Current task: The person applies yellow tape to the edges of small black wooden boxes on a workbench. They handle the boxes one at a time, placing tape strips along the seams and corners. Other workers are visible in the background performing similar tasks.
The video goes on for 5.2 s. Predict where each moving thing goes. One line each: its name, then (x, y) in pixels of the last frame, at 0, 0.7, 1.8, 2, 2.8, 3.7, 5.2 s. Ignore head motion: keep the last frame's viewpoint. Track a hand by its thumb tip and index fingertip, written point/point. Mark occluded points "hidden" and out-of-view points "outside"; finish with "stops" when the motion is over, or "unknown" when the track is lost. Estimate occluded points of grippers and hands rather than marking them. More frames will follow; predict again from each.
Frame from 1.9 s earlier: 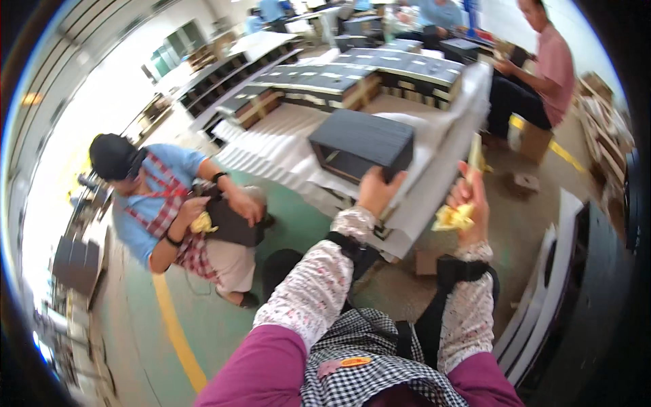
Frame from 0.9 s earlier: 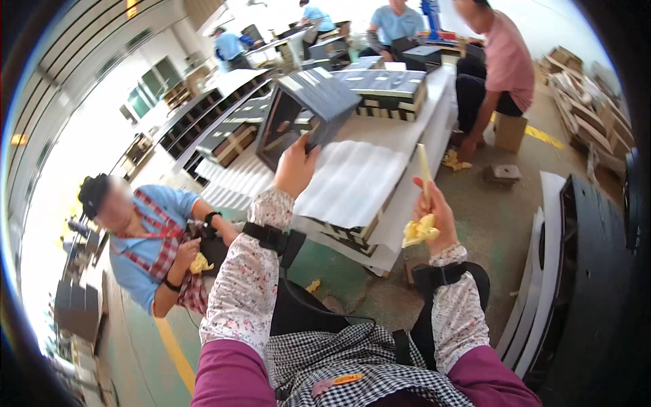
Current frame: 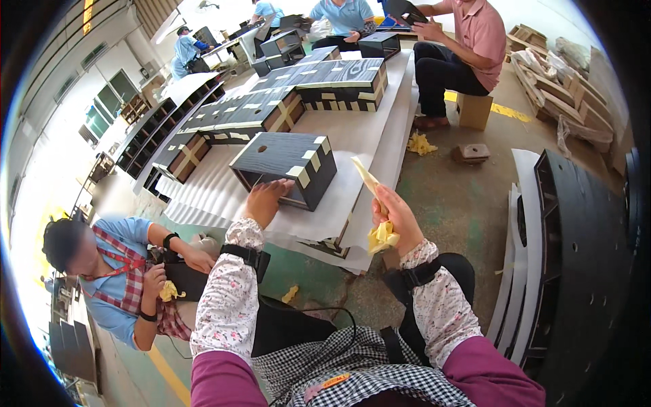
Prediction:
wad of yellow tape with scraper stick: (382, 236) (382, 233) (358, 179) (373, 178) (392, 249) (362, 198) (388, 246)
left hand: (276, 200)/(288, 184) (311, 145)/(306, 135) (309, 159)/(311, 146) (308, 159)/(310, 146) (305, 164)/(304, 155) (306, 184)/(294, 168) (308, 187)/(289, 184)
right hand: (381, 187)/(368, 187) (379, 189)/(373, 191) (347, 162)/(342, 161) (356, 144)/(348, 135) (378, 217)/(372, 214) (343, 158)/(341, 151) (379, 204)/(375, 209)

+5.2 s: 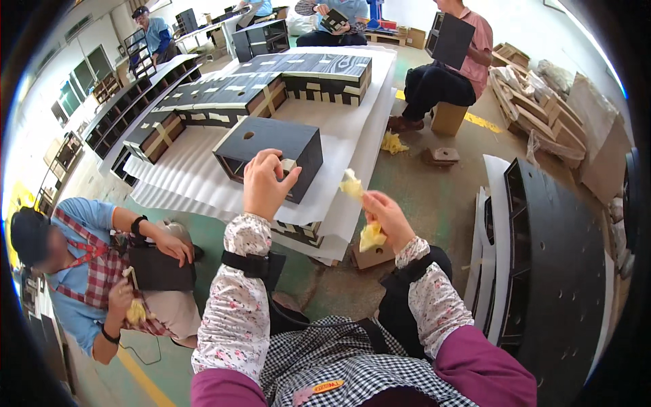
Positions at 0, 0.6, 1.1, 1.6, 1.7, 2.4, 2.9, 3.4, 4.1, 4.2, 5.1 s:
small black wooden box: (270, 155) (270, 155) (270, 155) (269, 157) (268, 155) (286, 156) (270, 144) (268, 147) (261, 159) (261, 161) (254, 158)
wad of yellow tape with scraper stick: (371, 235) (340, 157) (373, 242) (370, 233) (370, 232) (377, 232) (369, 231) (366, 235) (366, 236) (362, 237) (367, 231)
left hand: (296, 172)/(277, 167) (297, 182)/(270, 152) (300, 182)/(274, 148) (243, 146)/(247, 145) (238, 145)/(247, 144) (310, 144)/(286, 122) (264, 151)/(292, 135) (265, 145)/(273, 129) (281, 164)/(289, 143) (284, 161)/(286, 145) (288, 163)/(282, 142)
right hand: (365, 193)/(360, 199) (300, 173)/(296, 170) (359, 208)/(354, 214) (371, 189)/(362, 199) (373, 188)/(364, 197) (383, 188)/(369, 192) (379, 187)/(363, 191) (373, 193)/(364, 198) (370, 194)/(358, 199) (364, 195)/(353, 200) (371, 192)/(363, 196)

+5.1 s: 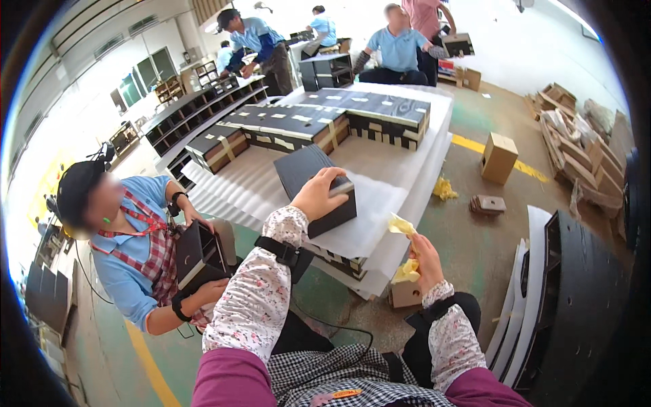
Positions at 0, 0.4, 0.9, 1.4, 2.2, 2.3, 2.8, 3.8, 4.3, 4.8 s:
wad of yellow tape with scraper stick: (407, 270) (415, 212) (377, 198) (375, 235) (371, 207) (372, 206) (363, 203) (364, 204) (367, 205) (365, 220)
right hand: (416, 234)/(408, 237) (416, 177)/(414, 176) (361, 179)/(363, 178) (365, 213)/(365, 212) (363, 169)/(369, 179) (361, 169)/(366, 182) (363, 168)/(369, 175) (367, 172)/(362, 177) (371, 167)/(366, 176) (368, 192)/(364, 198)

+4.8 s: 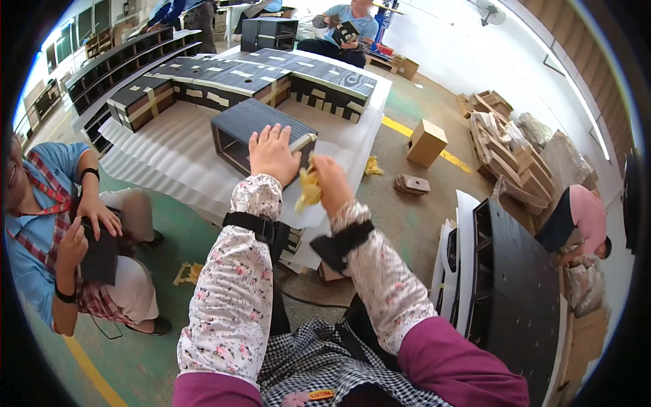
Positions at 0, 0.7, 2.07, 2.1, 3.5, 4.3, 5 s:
wad of yellow tape with scraper stick: (308, 188) (328, 212) (333, 232) (333, 232) (309, 159) (324, 214) (348, 283)
left hand: (296, 153)/(286, 128) (323, 172)/(327, 168) (325, 207)/(321, 208) (326, 208)/(322, 211) (289, 176)/(280, 130) (287, 178)/(287, 130) (299, 171)/(288, 131)
right hand: (313, 157)/(308, 164) (322, 218)/(328, 211) (326, 214)/(330, 217) (326, 215)/(329, 218) (318, 135)/(318, 130) (323, 184)/(315, 178) (354, 263)/(345, 266)

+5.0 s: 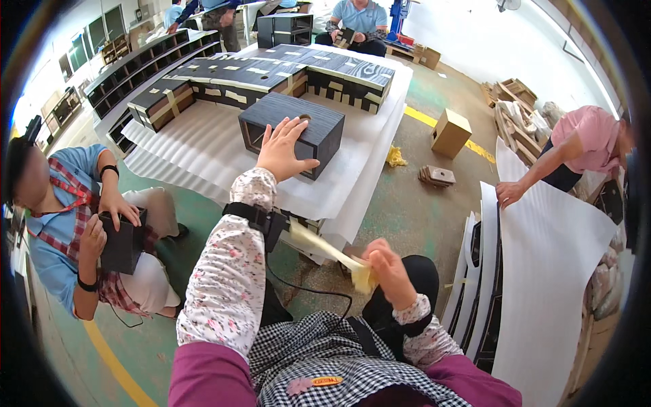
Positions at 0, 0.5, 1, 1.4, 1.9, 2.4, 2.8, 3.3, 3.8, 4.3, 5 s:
small black wooden box: (292, 133) (292, 133) (283, 141) (294, 169) (581, 315) outside outside stops
wad of yellow tape with scraper stick: (362, 276) (307, 232) (257, 214) (215, 207) (268, 189) (280, 193) (289, 196) (329, 229) (307, 222) (380, 201) (371, 215)
left hand: (317, 164)/(305, 125) (310, 235)/(314, 214) (254, 206)/(261, 196) (226, 207)/(220, 185) (265, 201)/(268, 178) (280, 191)/(280, 172) (286, 195)/(291, 182) (314, 219)/(329, 209) (294, 224)/(295, 213) (255, 119)/(258, 121) (251, 105)/(247, 106)
right hand: (368, 256)/(360, 259) (324, 213)/(316, 195) (305, 118)/(322, 123) (313, 146)/(308, 163) (580, 332)/(577, 324) outside outside/(539, 404) (420, 257)/(407, 232) (310, 213)/(304, 202) (395, 178)/(362, 184) (379, 191)/(355, 200)

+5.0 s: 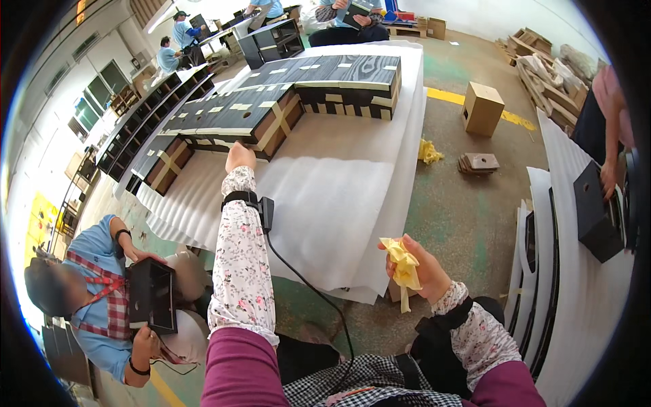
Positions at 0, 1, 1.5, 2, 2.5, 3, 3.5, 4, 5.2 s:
taped black box with brown panel: (256, 122) (271, 160) (277, 179) (277, 179) (285, 181) (300, 181) (306, 180) (306, 180) (307, 162)
wad of yellow tape with scraper stick: (401, 265) (370, 270) (347, 264) (376, 248) (425, 304) (408, 290) (402, 292) (357, 152) (392, 309)
left hand: (247, 146)/(243, 148) (326, 269)/(326, 267) (330, 351)/(328, 346) (286, 277)/(280, 266) (308, 203)/(293, 157) (311, 191)/(289, 167) (316, 194)/(295, 170) (300, 202)/(280, 156) (301, 163)/(273, 141)
right hand: (408, 235)/(380, 247) (361, 236)/(344, 228) (335, 234)/(317, 232) (349, 229)/(349, 210) (418, 261)/(404, 254) (406, 244)/(398, 244) (397, 254)/(388, 254) (311, 167)/(316, 166) (395, 320)/(391, 309)

